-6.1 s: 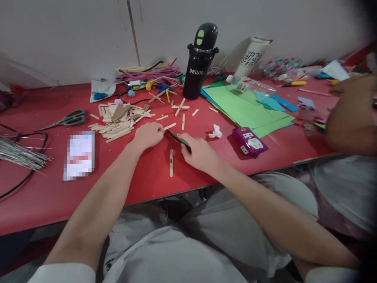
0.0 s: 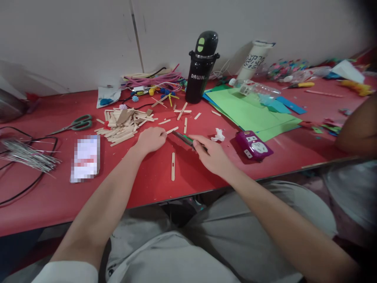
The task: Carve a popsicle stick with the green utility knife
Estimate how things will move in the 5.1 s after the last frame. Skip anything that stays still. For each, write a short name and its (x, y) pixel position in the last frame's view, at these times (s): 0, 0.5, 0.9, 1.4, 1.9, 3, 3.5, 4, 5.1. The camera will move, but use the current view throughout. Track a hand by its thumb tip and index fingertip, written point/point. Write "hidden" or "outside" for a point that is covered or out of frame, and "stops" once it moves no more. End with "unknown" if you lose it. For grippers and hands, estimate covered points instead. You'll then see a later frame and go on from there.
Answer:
right hand: (195, 142)/(187, 139) (190, 142)/(181, 136) (187, 146)/(178, 138) stops

